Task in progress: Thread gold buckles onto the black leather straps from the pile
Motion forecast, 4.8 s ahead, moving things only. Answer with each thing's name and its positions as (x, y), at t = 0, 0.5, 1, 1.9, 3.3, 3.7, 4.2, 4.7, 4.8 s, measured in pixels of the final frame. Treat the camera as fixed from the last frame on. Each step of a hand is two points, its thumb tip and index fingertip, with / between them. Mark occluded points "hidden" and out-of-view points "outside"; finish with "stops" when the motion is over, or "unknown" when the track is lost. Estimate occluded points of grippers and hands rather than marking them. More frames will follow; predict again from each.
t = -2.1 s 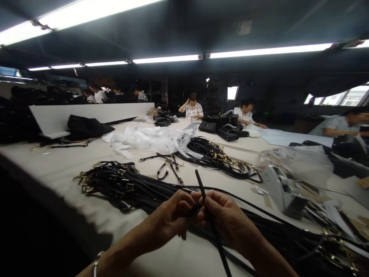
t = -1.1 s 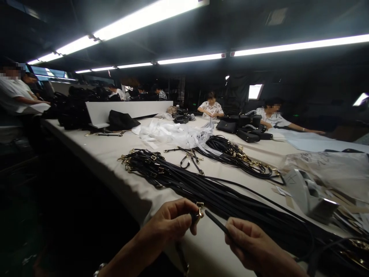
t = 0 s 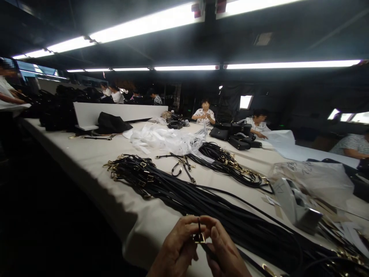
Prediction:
long black leather strap: (212, 255) outside outside outside (226, 274) (226, 274) (223, 259) outside outside
short black strap with gold buckle: (196, 242) (206, 268) (217, 261) (217, 257) (197, 239) (199, 245) (193, 242) (186, 250) (178, 251)
left hand: (200, 242)/(209, 232) (217, 241)/(223, 245) (222, 258)/(218, 264) (222, 254)/(221, 245) (206, 245)/(206, 240) (211, 258)/(211, 249) (204, 251)/(200, 244) (185, 243)/(177, 250) (176, 244)/(169, 250)
right hand: (204, 228)/(197, 223) (226, 211)/(209, 213) (239, 238)/(229, 231) (233, 254)/(230, 251) (219, 235)/(233, 258) (214, 245)/(227, 268) (202, 258)/(199, 250) (214, 257)/(215, 256) (216, 257)/(217, 255)

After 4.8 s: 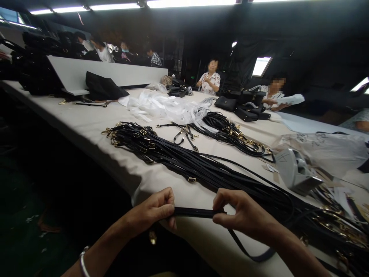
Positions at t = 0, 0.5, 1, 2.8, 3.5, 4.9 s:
long black leather strap: (241, 248) (225, 240) (223, 240) (198, 166) hidden hidden
short black strap with gold buckle: (182, 212) (176, 206) (178, 206) (157, 150) (148, 149) hidden
left hand: (179, 205)/(172, 208) (182, 216)/(186, 207) (189, 214)/(191, 206) (162, 150)/(161, 154) (176, 146)/(179, 147) (149, 129)/(152, 129)
right hand: (217, 215)/(219, 214) (186, 199)/(193, 219) (186, 203)/(195, 214) (198, 166)/(199, 173) (223, 136)/(221, 136) unknown

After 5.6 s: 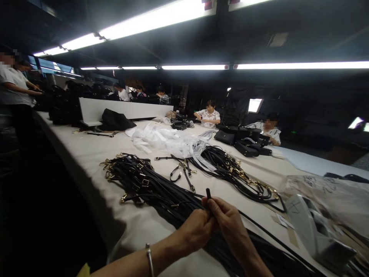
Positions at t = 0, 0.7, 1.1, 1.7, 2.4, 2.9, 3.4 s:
long black leather strap: (216, 223) (220, 217) (223, 220) outside outside outside (129, 224)
short black strap with gold buckle: (189, 179) (192, 181) (190, 174) outside hidden hidden hidden
left hand: (218, 216)/(219, 234) (197, 192)/(195, 188) (197, 172)/(200, 166) outside/(199, 254) (166, 258)/(173, 261) outside outside
right hand: (211, 199)/(204, 200) (217, 201)/(211, 204) (221, 203)/(214, 209) (202, 262)/outside (204, 275)/outside outside (117, 228)/(121, 232)

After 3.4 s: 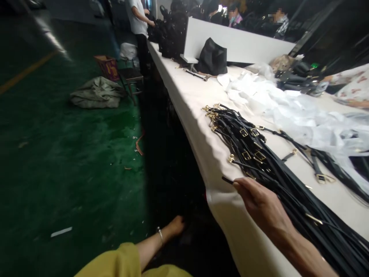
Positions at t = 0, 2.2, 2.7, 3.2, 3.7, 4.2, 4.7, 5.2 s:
long black leather strap: (248, 191) hidden (277, 187) outside hidden hidden hidden hidden
short black strap with gold buckle: hidden (161, 166) (265, 154) hidden hidden hidden hidden hidden
left hand: (191, 222)/(190, 222) (165, 169)/(163, 171) (258, 156)/(241, 150) outside unknown

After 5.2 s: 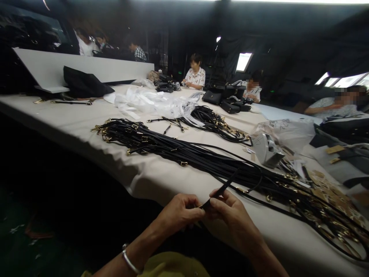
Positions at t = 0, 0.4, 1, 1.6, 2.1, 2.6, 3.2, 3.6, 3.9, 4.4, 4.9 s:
long black leather strap: (212, 202) (211, 205) (212, 204) (197, 206) (201, 220) (184, 220) (182, 219) (193, 213) (199, 221) (195, 226) (195, 223)
short black strap with gold buckle: (197, 212) (194, 210) (194, 210) (181, 207) (184, 201) (170, 196) (167, 195) (168, 200) (170, 202) (173, 205) (155, 199)
left hand: (204, 212)/(203, 217) (200, 205)/(205, 208) (197, 207)/(200, 195) (191, 199)/(197, 188) (189, 205)/(190, 202) (178, 200)/(178, 195) (179, 200)/(180, 193) (176, 193)/(171, 193) (176, 192)/(173, 200) (180, 195)/(180, 206) (154, 192)/(146, 200)
right hand: (209, 197)/(208, 197) (208, 202)/(204, 203) (201, 208)/(198, 206) (196, 192)/(193, 187) (179, 178)/(172, 187) (190, 194)/(200, 206) (174, 193)/(183, 202) (174, 202)/(171, 198) (175, 201)/(172, 198) (180, 207)/(180, 206) (180, 196)/(182, 201)

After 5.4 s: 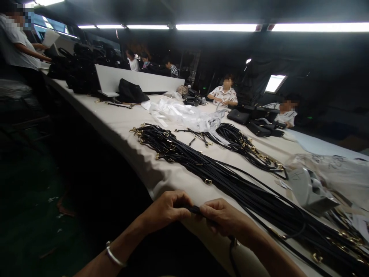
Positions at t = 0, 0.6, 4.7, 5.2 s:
long black leather strap: (232, 254) (236, 263) hidden hidden
short black strap with gold buckle: (190, 209) (193, 216) hidden hidden
long black leather strap: hidden hidden (216, 160) (204, 148)
left hand: (191, 216)/(193, 210) (206, 229)/(203, 220) (185, 128)/(185, 129) (172, 120)/(173, 125)
right hand: (197, 203)/(197, 222) (201, 216)/(209, 229) unknown

